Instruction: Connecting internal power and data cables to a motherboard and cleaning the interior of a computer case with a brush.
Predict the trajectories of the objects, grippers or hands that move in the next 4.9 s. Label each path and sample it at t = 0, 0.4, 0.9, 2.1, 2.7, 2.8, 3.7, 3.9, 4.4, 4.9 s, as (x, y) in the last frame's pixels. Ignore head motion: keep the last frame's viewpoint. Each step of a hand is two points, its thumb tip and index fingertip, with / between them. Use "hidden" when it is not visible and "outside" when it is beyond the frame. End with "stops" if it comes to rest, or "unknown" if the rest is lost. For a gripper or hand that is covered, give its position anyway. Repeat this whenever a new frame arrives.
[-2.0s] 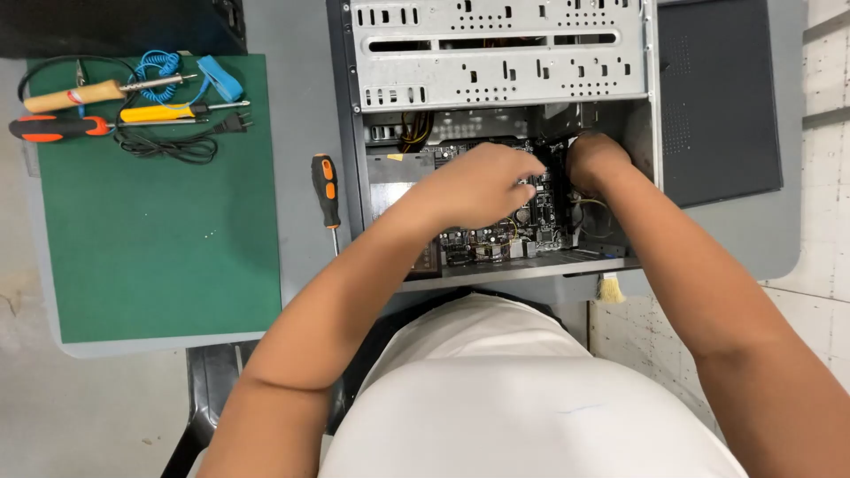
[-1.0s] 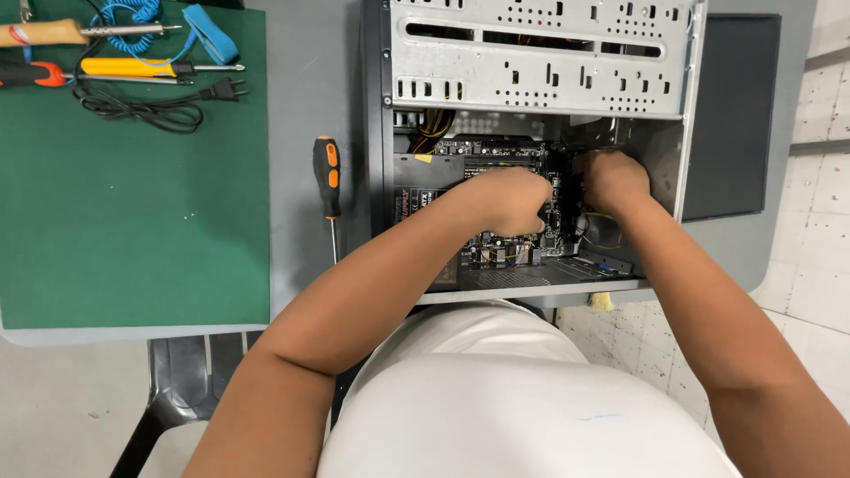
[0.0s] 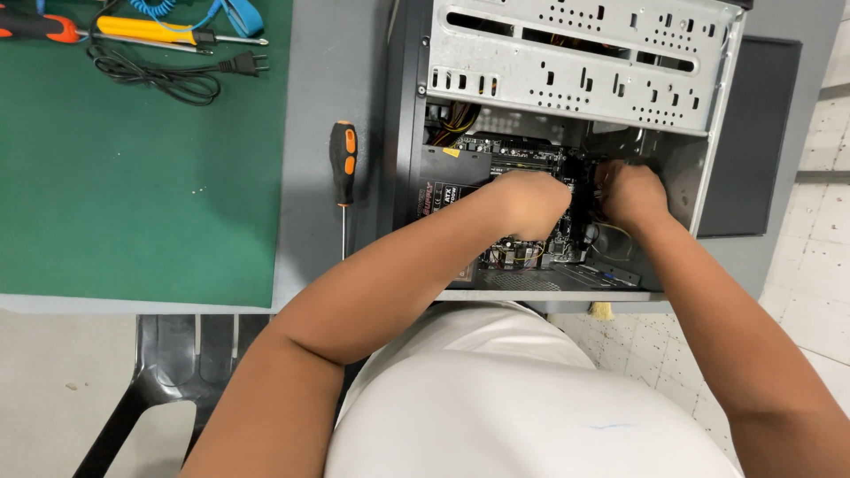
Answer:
bundle of thin coloured connector wires: (603, 216) (601, 215) (604, 217) (598, 219) (605, 218) (610, 208) (628, 185) (629, 179) stops
left hand: (542, 219)/(524, 229) (537, 216)/(525, 230) (534, 214)/(522, 231) (529, 218)/(519, 233) (533, 218)/(519, 229) (530, 217)/(516, 228) (590, 221)/(580, 214) (568, 231)/(562, 232) (582, 216)/(573, 216) (583, 211)/(577, 210)
right hand: (606, 195)/(609, 190) (600, 195)/(609, 193) (607, 190)/(603, 189) (598, 199)/(597, 197) (606, 202)/(611, 193) (627, 192)/(627, 190) (619, 207)/(616, 216) (620, 202)/(616, 212) stops

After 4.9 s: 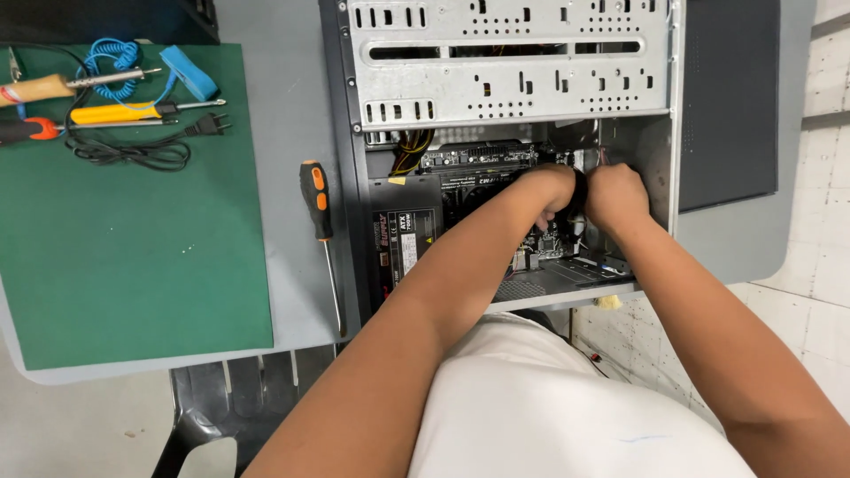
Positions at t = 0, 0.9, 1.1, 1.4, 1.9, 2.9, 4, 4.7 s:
bundle of thin coloured connector wires: (598, 162) (598, 160) (599, 155) (600, 157) (596, 206) (599, 204) (604, 205) (612, 206)
left hand: (560, 203)/(556, 202) (564, 200)/(561, 199) (563, 200)/(561, 198) (559, 202)/(558, 201) (577, 203)/(575, 194) (586, 197)/(583, 197) (587, 191)/(586, 190) (604, 189)/(598, 195)
right hand: (600, 186)/(601, 198) (590, 191)/(596, 192) (600, 179)/(603, 182) (600, 187)/(599, 191) (606, 201)/(604, 194) (603, 189)/(603, 182) (610, 191)/(605, 188) (624, 186)/(611, 186)

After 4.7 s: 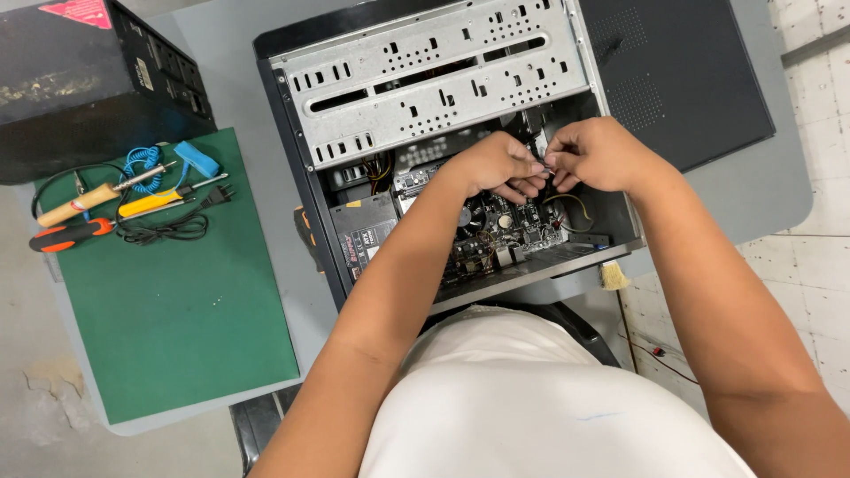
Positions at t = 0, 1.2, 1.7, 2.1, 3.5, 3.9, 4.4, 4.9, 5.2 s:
bundle of thin coloured connector wires: (554, 183) (554, 182) (552, 179) (549, 173) (547, 164) (548, 164) (546, 167) (543, 169) (560, 188)
left hand: (542, 170)/(543, 176) (541, 174)/(539, 168) (539, 158)/(536, 163) (538, 152)/(538, 160) (535, 149)/(537, 136) (534, 148)/(535, 143) (534, 156)/(534, 156) (528, 160)/(529, 162) (484, 169)/(482, 181)
right hand: (554, 163)/(546, 166) (550, 168)/(548, 167) (550, 155)/(544, 157) (547, 159)/(545, 156) (549, 155)/(545, 148) (554, 146)/(548, 143) (545, 155)/(541, 149) (544, 156)/(540, 155) (554, 158)/(557, 162)

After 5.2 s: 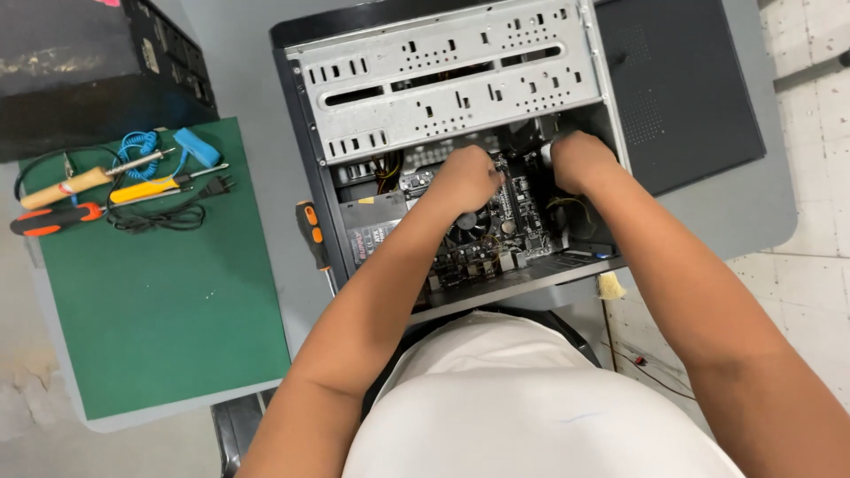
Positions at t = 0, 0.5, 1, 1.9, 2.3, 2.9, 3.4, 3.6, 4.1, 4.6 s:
left hand: (497, 174)/(493, 186) (529, 243)/(555, 220) (523, 249)/(510, 261) (360, 208)/(351, 169) (368, 246)/(328, 214) (371, 239)/(330, 211) (371, 241)/(332, 210) (366, 242)/(327, 217) (352, 243)/(313, 214) (350, 247)/(308, 217)
right hand: (563, 166)/(565, 170) (549, 182)/(555, 185) (550, 183)/(560, 189) (568, 168)/(562, 161) (704, 122)/(691, 120) (676, 120)/(666, 94) (653, 107)/(648, 117) (561, 178)/(554, 168) (564, 172)/(558, 169) (564, 170)/(563, 175)

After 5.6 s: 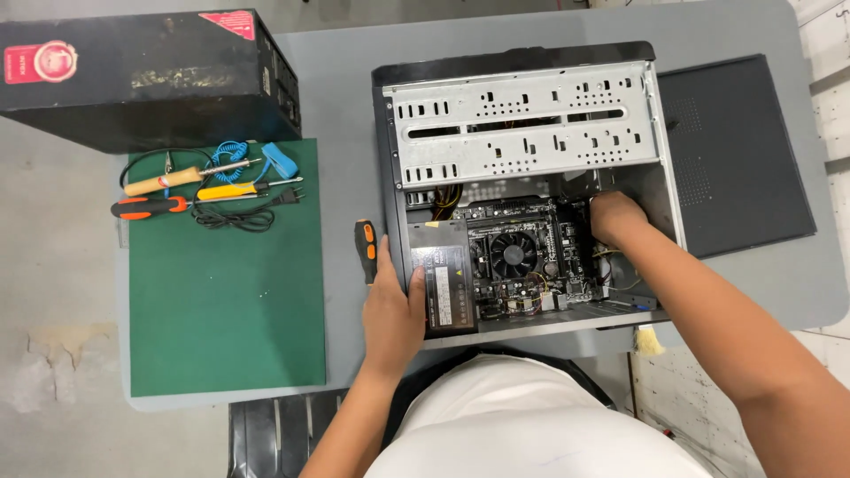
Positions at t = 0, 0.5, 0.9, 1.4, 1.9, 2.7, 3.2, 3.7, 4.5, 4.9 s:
blue and yellow brush: (645, 335) (645, 335) (645, 335) (645, 335) (645, 335) (645, 335) (642, 330) (638, 326) (749, 358) (696, 392)
coiled black data cable: (671, 125) (671, 125) (671, 125) (668, 163) (641, 204) (563, 321) (540, 316) (514, 310) (592, 342) (555, 297)
left hand: (417, 270)/(387, 241) (421, 271)/(387, 241) (422, 273)/(386, 242) (427, 275)/(389, 245) (426, 275)/(390, 245) (571, 274)/(581, 261) (564, 316)/(561, 273) (524, 302)/(540, 260) (593, 368)/(660, 310) (556, 322)/(588, 282)
right hand: (601, 221)/(604, 224) (606, 228)/(608, 227) (722, 132)/(723, 112) (650, 186)/(654, 167) (648, 176)/(664, 159) (682, 305)/(719, 281) (644, 309)/(655, 302) (634, 343)/(674, 324) (659, 295)/(659, 279) (641, 319)/(632, 303)

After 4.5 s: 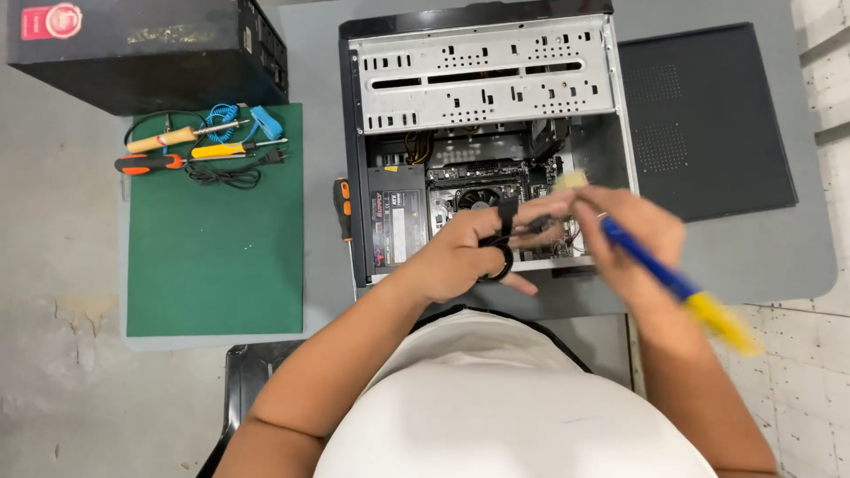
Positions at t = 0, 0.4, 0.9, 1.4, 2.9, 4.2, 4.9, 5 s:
blue and yellow brush: (651, 263) (595, 284) (594, 309) (702, 222) hidden hidden hidden hidden
coiled black data cable: (502, 246) (491, 224) (499, 261) (508, 234) (531, 180) (526, 190) (530, 194) (533, 196)
left hand: (500, 267)/(557, 208) (487, 244)/(518, 207) (519, 265)/(529, 254) (531, 220)/(546, 198) (504, 193)/(509, 199) (491, 229)/(474, 243) (480, 235)/(484, 241) (479, 234)/(485, 242)
right hand: (574, 209)/(573, 193) (542, 219)/(535, 206) (526, 241)/(527, 227) (672, 262)/(688, 274) (580, 172)/(574, 163) (568, 169)/(577, 177) (562, 175)/(579, 180) (570, 173)/(583, 183)

